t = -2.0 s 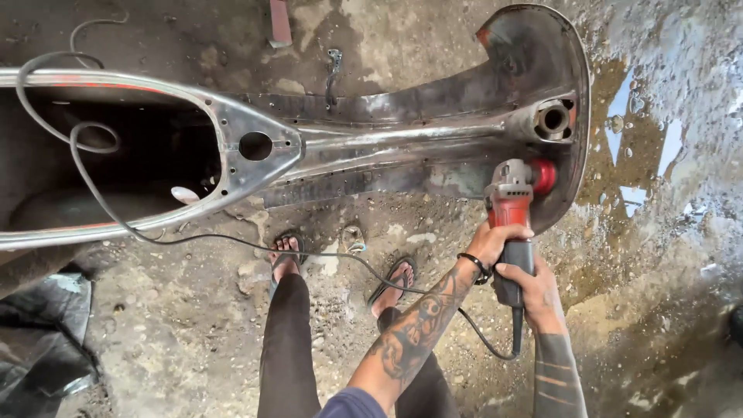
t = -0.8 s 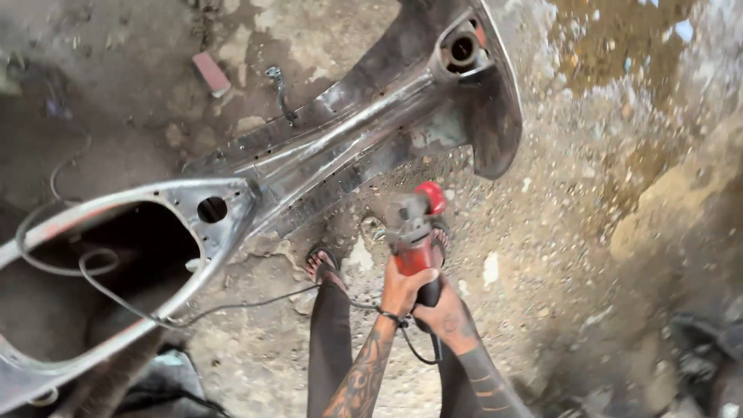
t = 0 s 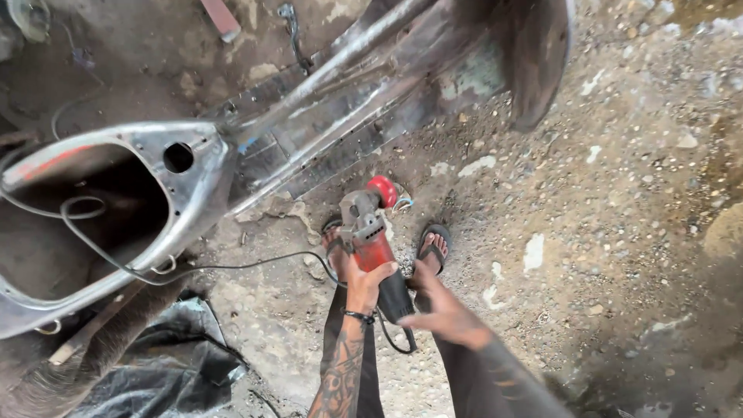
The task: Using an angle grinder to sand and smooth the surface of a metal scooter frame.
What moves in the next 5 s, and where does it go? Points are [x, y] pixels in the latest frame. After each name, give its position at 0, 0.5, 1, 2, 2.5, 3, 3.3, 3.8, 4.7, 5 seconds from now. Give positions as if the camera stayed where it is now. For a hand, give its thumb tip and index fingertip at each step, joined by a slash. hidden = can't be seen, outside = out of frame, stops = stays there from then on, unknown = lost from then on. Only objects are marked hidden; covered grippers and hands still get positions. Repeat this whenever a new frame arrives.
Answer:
red and black angle grinder: [374, 253] [414, 176] [425, 144] [430, 138] [431, 137] [439, 137] [456, 124] [454, 123] [463, 131] [458, 128]
left hand: [395, 263]/[382, 245] [431, 188]/[418, 175] [435, 152]/[430, 139] [439, 139]/[436, 130] [441, 140]/[438, 131] [455, 138]/[452, 128] [474, 133]/[473, 113] [471, 136]/[471, 122] [480, 144]/[475, 119] [472, 138]/[470, 119]
right hand: [397, 322]/[414, 260] [399, 215]/[415, 198] [412, 182]/[425, 168] [416, 182]/[429, 171] [418, 180]/[431, 164] [421, 182]/[437, 163] [431, 173]/[451, 154] [433, 167]/[453, 149] [442, 176]/[460, 154] [447, 174]/[467, 150]

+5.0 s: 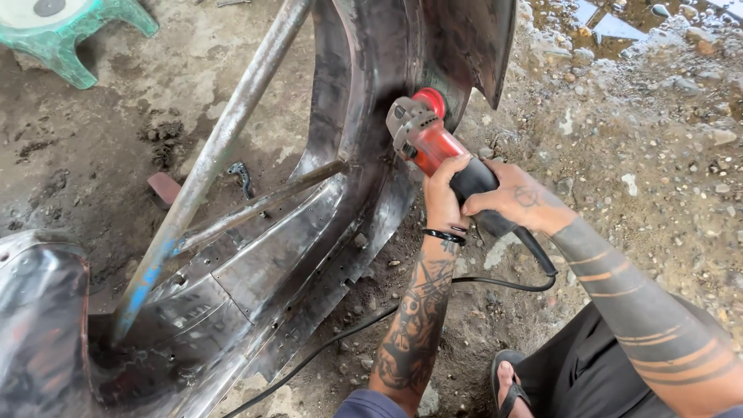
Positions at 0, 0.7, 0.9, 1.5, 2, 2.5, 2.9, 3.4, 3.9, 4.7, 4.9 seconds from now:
red and black angle grinder: [441, 152] [449, 145] [449, 145] [450, 159] [450, 152] [453, 156] [452, 156] [447, 164] [436, 143] [433, 182] [420, 203]
left hand: [467, 156]/[453, 147] [484, 143]/[464, 138] [476, 151]/[476, 146] [482, 161]/[470, 152] [480, 160]/[471, 149] [483, 164]/[472, 151] [481, 160]/[472, 151] [473, 171]/[470, 164] [461, 144]/[466, 142] [463, 186]/[455, 179] [446, 203]/[438, 198]
right hand: [456, 209]/[469, 178] [450, 213]/[469, 183] [471, 208]/[471, 194] [456, 230]/[476, 200] [455, 227]/[475, 196] [457, 232]/[478, 198] [448, 234]/[465, 208] [452, 228]/[474, 197] [441, 203]/[465, 179] [427, 249]/[451, 232] [427, 259]/[444, 246]

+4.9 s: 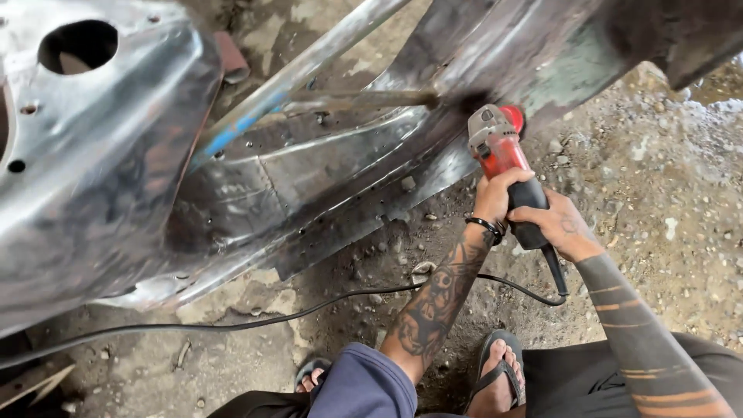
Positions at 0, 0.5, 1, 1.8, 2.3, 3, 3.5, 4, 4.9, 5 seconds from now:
red and black angle grinder: [505, 163] [444, 197] [441, 199] [433, 202] [431, 204] stops
left hand: [529, 172]/[515, 167] [472, 202]/[462, 199] [466, 209]/[448, 206] [458, 215]/[448, 210] [445, 216]/[432, 211] [444, 219]/[432, 216] [448, 220]/[434, 216] [452, 222]/[439, 220] [450, 217]/[438, 215] [447, 216]/[436, 214]
right hand: [500, 217]/[517, 211] [446, 241]/[455, 239] [454, 239]/[458, 238] [430, 247]/[440, 244] [437, 247]/[446, 245] [435, 246]/[444, 247] [437, 250]/[443, 248] [443, 255]/[449, 253] [439, 251]/[446, 249] [437, 248]/[444, 247]

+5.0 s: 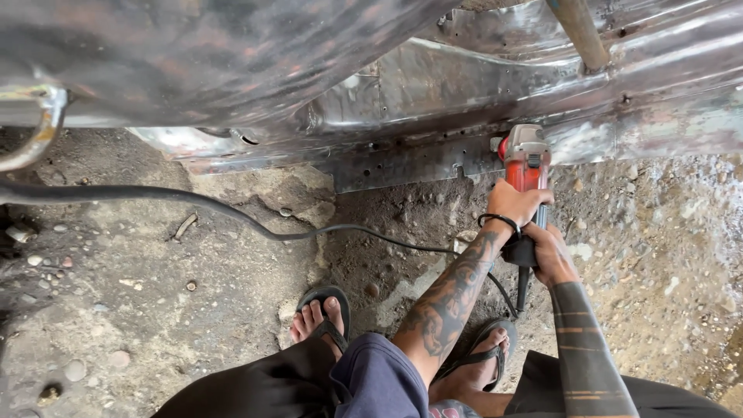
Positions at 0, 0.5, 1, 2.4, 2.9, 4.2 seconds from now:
red and black angle grinder: [526, 181] [521, 175] [539, 185] [478, 194] [436, 203] [467, 197]
left hand: [555, 202]/[522, 192] [550, 199]/[518, 190] [566, 208]/[534, 197] [510, 211]/[473, 201] [475, 206]/[434, 199] [496, 214]/[464, 201]
right hand: [516, 229]/[520, 230] [509, 223]/[513, 227] [523, 231]/[526, 233] [466, 246]/[476, 246] [437, 262]/[438, 255] [464, 245]/[457, 240]

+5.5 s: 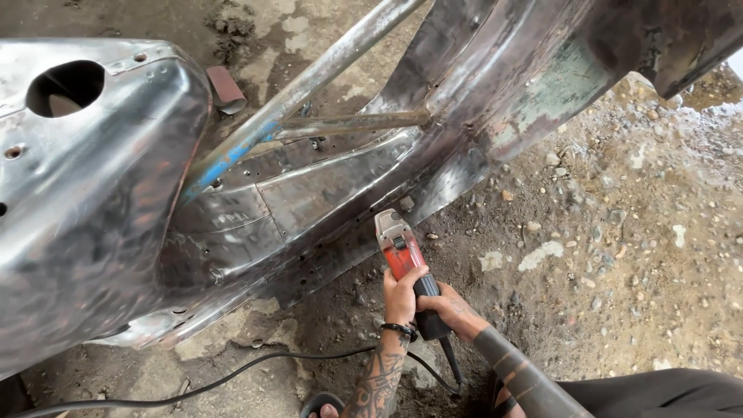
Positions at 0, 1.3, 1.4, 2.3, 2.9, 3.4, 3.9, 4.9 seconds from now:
red and black angle grinder: [406, 264] [421, 259] [419, 252] [418, 134] [375, 158] [526, 50] outside outside
left hand: [430, 263]/[412, 263] [445, 273]/[422, 259] [445, 273]/[419, 248] [440, 188]/[410, 137] [414, 183]/[383, 148] [554, 80]/[550, 82] outside/[557, 24] outside
right hand: [404, 316]/[413, 309] [434, 308]/[435, 292] [434, 307]/[429, 277] [413, 208]/[412, 170] [387, 252]/[388, 218] [547, 145]/[543, 135] [628, 83]/[617, 75] outside

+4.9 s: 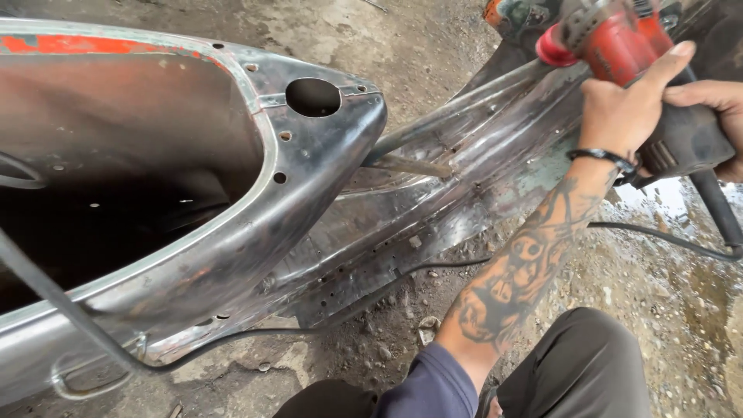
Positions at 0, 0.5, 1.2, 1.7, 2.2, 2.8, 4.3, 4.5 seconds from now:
red and black angle grinder: [629, 58] [573, 171] [465, 203] [471, 209] [462, 207] [448, 247] [414, 247] [373, 257]
left hand: [683, 53]/[661, 89] [619, 206]/[566, 187] [500, 223]/[461, 213] [499, 233]/[469, 217] [502, 225]/[464, 212] [482, 254]/[456, 245] [440, 267]/[405, 258] [412, 265]/[378, 265]
right hand: [665, 95]/[630, 112] [573, 233]/[555, 222] [465, 239]/[460, 241] [459, 243]/[452, 241] [461, 249]/[455, 245] [450, 290]/[469, 274] [418, 286]/[416, 283] [389, 298]/[384, 289]

